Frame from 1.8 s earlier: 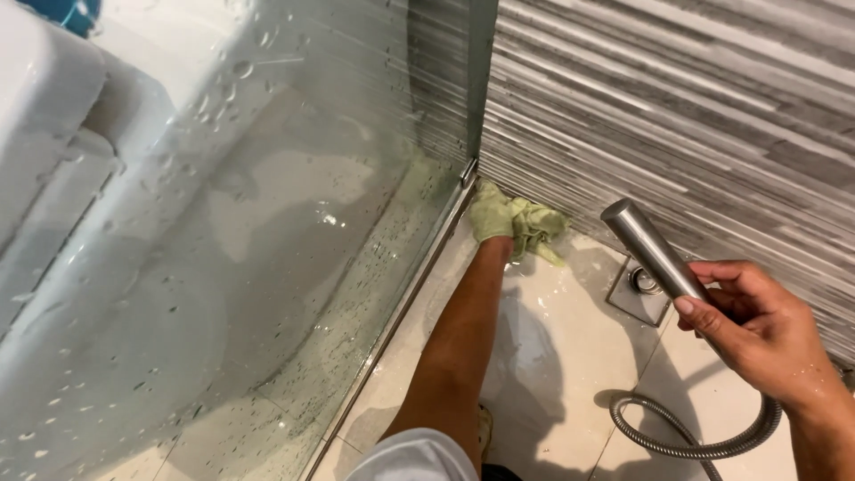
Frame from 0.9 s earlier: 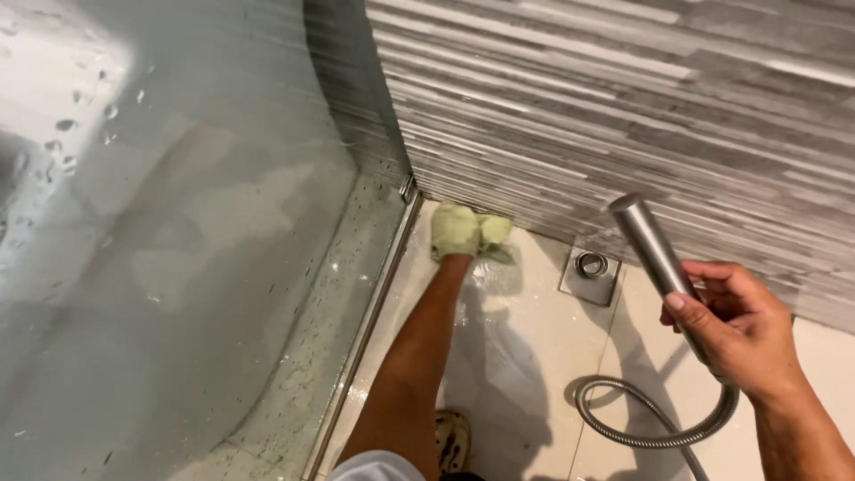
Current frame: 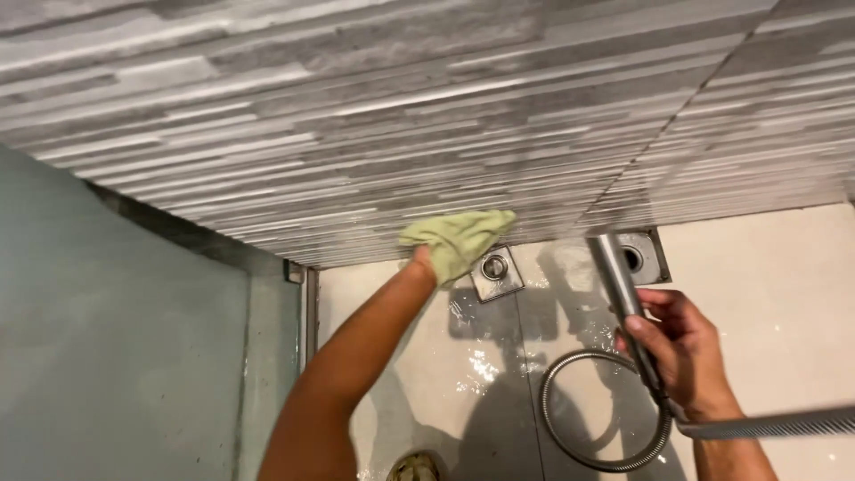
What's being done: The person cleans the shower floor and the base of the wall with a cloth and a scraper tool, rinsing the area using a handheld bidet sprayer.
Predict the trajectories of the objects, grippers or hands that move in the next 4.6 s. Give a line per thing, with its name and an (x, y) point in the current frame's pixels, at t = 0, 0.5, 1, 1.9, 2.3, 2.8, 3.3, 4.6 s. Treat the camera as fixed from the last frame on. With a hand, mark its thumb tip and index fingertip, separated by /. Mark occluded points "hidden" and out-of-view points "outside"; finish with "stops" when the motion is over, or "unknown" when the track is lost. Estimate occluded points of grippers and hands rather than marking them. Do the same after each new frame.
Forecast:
light green cloth: (461, 238) (415, 265) (418, 269) (432, 223) (393, 245) (516, 207) (346, 243) (502, 235)
chrome handheld sprayer with hose: (625, 305) (627, 316) (631, 319) (568, 292) (545, 282) (607, 245) (609, 308) (548, 318)
left hand: (477, 224)/(492, 207) (421, 241)/(440, 224) (421, 243)/(448, 238) (424, 217)/(442, 191) (573, 178)/(600, 153) (563, 179)/(593, 151) (370, 244)/(394, 215) (508, 261)/(509, 239)
right hand: (631, 318)/(634, 297) (629, 330)/(633, 309) (629, 331)/(629, 310) (566, 280)/(564, 259) (618, 259)/(608, 250) (622, 266)/(619, 258) (608, 312)/(612, 297) (563, 309)/(540, 300)

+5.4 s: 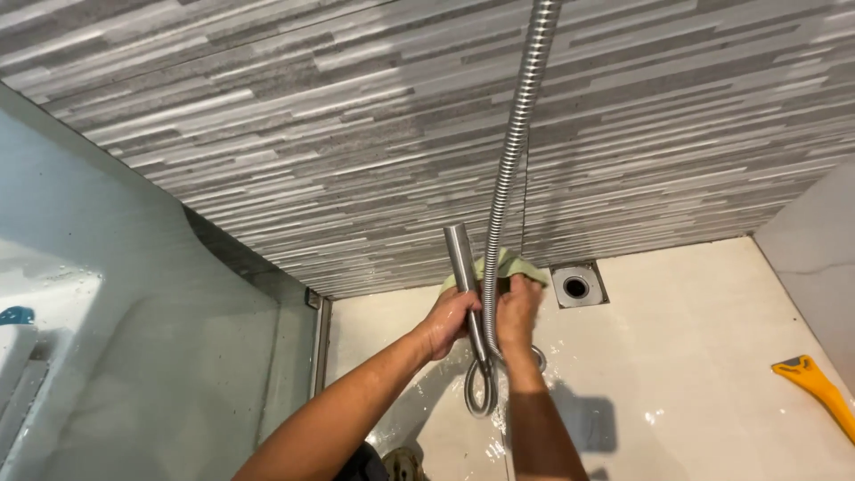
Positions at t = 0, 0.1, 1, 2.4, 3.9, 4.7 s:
light green cloth: (508, 269) (523, 262) (525, 226) (509, 268) (601, 244) (538, 244)
chrome handheld sprayer with hose: (468, 291) (466, 299) (466, 256) (473, 252) (459, 253) (480, 265)
left hand: (480, 300)/(490, 296) (476, 308)/(487, 297) (482, 265)/(474, 233) (464, 236)/(482, 249) (453, 241)/(468, 246) (479, 246)/(487, 269)
right hand: (498, 278)/(505, 265) (517, 268)/(523, 254) (541, 228)/(534, 229) (566, 201)/(560, 203) (536, 235)/(532, 234) (539, 243)/(531, 236)

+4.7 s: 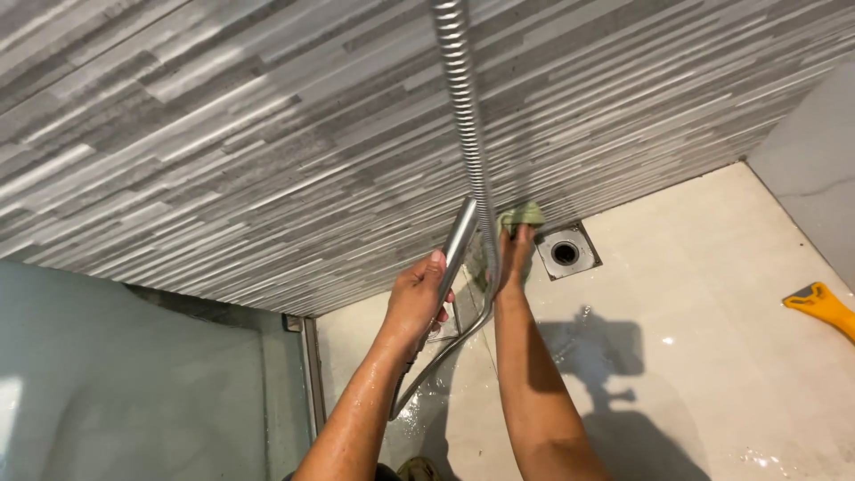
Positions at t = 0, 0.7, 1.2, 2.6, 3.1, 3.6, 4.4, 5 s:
light green cloth: (514, 222) (535, 209) (502, 230) (523, 220) (508, 231) (520, 238) (503, 264) (509, 259)
chrome handheld sprayer with hose: (446, 270) (457, 265) (462, 257) (466, 248) (473, 209) (484, 228) (444, 256) (465, 234)
left hand: (441, 251)/(456, 272) (450, 252)/(465, 268) (451, 251)/(465, 275) (455, 241)/(468, 269) (455, 226)/(469, 232) (471, 226)/(479, 235) (439, 235)/(456, 257) (443, 235)/(457, 261)
right hand: (515, 222)/(506, 214) (530, 208)/(525, 206) (510, 224)/(504, 227) (526, 219)/(519, 218) (526, 241)/(514, 236) (567, 207)/(540, 194) (481, 235)/(478, 230) (485, 230)/(483, 226)

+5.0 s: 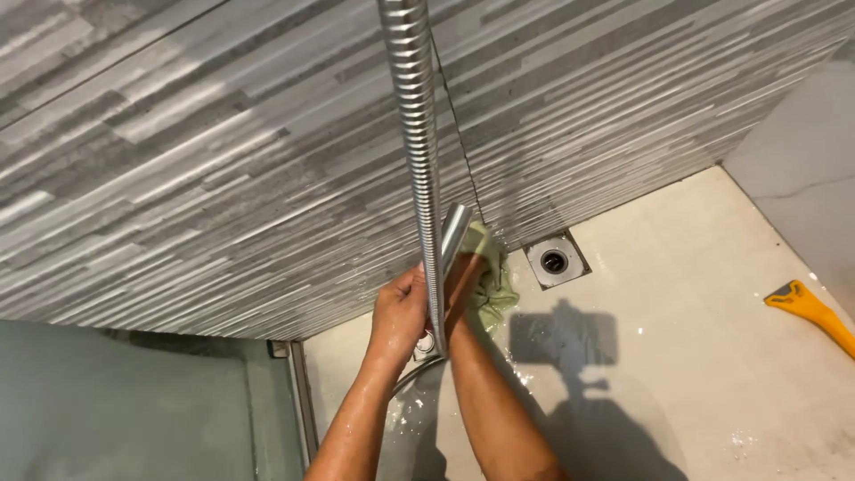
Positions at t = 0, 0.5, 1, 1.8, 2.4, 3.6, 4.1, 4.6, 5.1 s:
light green cloth: (492, 274) (500, 263) (482, 263) (475, 266) (483, 240) (478, 247) (469, 275) (468, 278) (473, 251)
chrome handheld sprayer with hose: (444, 261) (432, 278) (439, 276) (446, 273) (442, 272) (444, 277) (442, 281) (445, 276) (447, 273)
left hand: (422, 265)/(439, 289) (423, 272)/(439, 290) (427, 271)/(443, 300) (433, 273)/(448, 293) (431, 272)/(442, 298) (437, 274)/(439, 306) stops
right hand: (465, 247)/(462, 243) (517, 228)/(509, 222) (465, 237)/(459, 236) (471, 246)/(464, 246) (476, 231)/(468, 231) (475, 242)/(468, 242) (488, 242)/(481, 244) (486, 250)/(479, 245) (463, 254)/(464, 246)

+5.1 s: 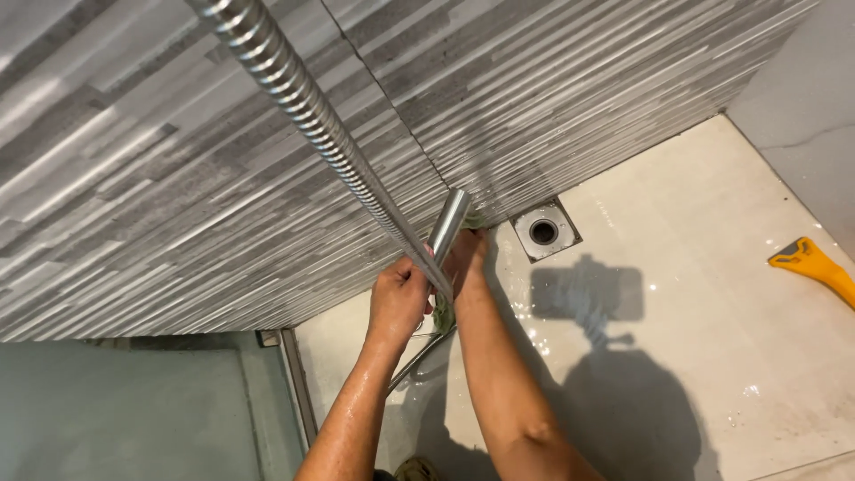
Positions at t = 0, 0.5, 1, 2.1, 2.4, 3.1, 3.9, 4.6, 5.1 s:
light green cloth: (473, 220) (480, 220) (471, 220) (450, 276) (450, 274) (466, 227) (494, 240) (488, 248) (468, 251)
chrome handheld sprayer with hose: (437, 250) (430, 242) (436, 246) (434, 246) (437, 245) (434, 239) (430, 233) (429, 235) (440, 241)
left hand: (426, 251)/(439, 278) (416, 244)/(432, 271) (424, 244)/(437, 272) (425, 250)/(435, 273) (425, 247)/(436, 262) (421, 245)/(428, 244) (416, 238)/(429, 250) (420, 239)/(433, 236) (425, 239)/(434, 249)
right hand: (462, 225)/(463, 215) (466, 210)/(470, 201) (460, 217)/(462, 209) (474, 211)/(473, 206) (473, 220)/(472, 215) (463, 225)/(463, 218) (473, 215)/(478, 204) (466, 216)/(471, 205) (496, 199)/(499, 191)

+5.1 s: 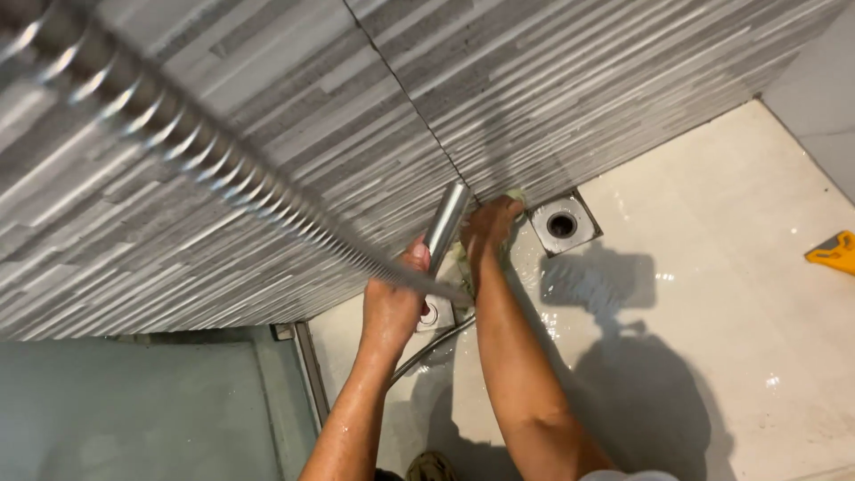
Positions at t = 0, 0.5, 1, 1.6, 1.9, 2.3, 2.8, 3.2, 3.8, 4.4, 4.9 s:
light green cloth: (468, 251) (489, 234) (472, 279) (475, 258) (457, 278) (464, 266) (458, 268) (452, 268) (461, 272) (457, 294) (457, 280)
chrome handheld sprayer with hose: (436, 247) (431, 232) (432, 248) (439, 257) (428, 264) (428, 264) (424, 267) (415, 272) (432, 272) (436, 267) (432, 265)
left hand: (420, 247)/(431, 255) (421, 232)/(431, 246) (419, 250)/(433, 258) (427, 262)/(435, 249) (417, 256)/(434, 279) (413, 269)/(430, 285) (410, 268)/(426, 289) (404, 271)/(420, 297) (420, 266)/(437, 284) (423, 273)/(434, 272) (417, 277)/(430, 305)
right hand: (494, 197)/(497, 189) (481, 204)/(483, 197) (503, 215)/(501, 208) (509, 201)/(518, 186) (472, 231)/(477, 222) (499, 212)/(493, 212) (477, 228)/(463, 229) (474, 230)/(464, 227) (482, 219)/(473, 221) (476, 226)/(469, 229) (479, 228)/(473, 230)

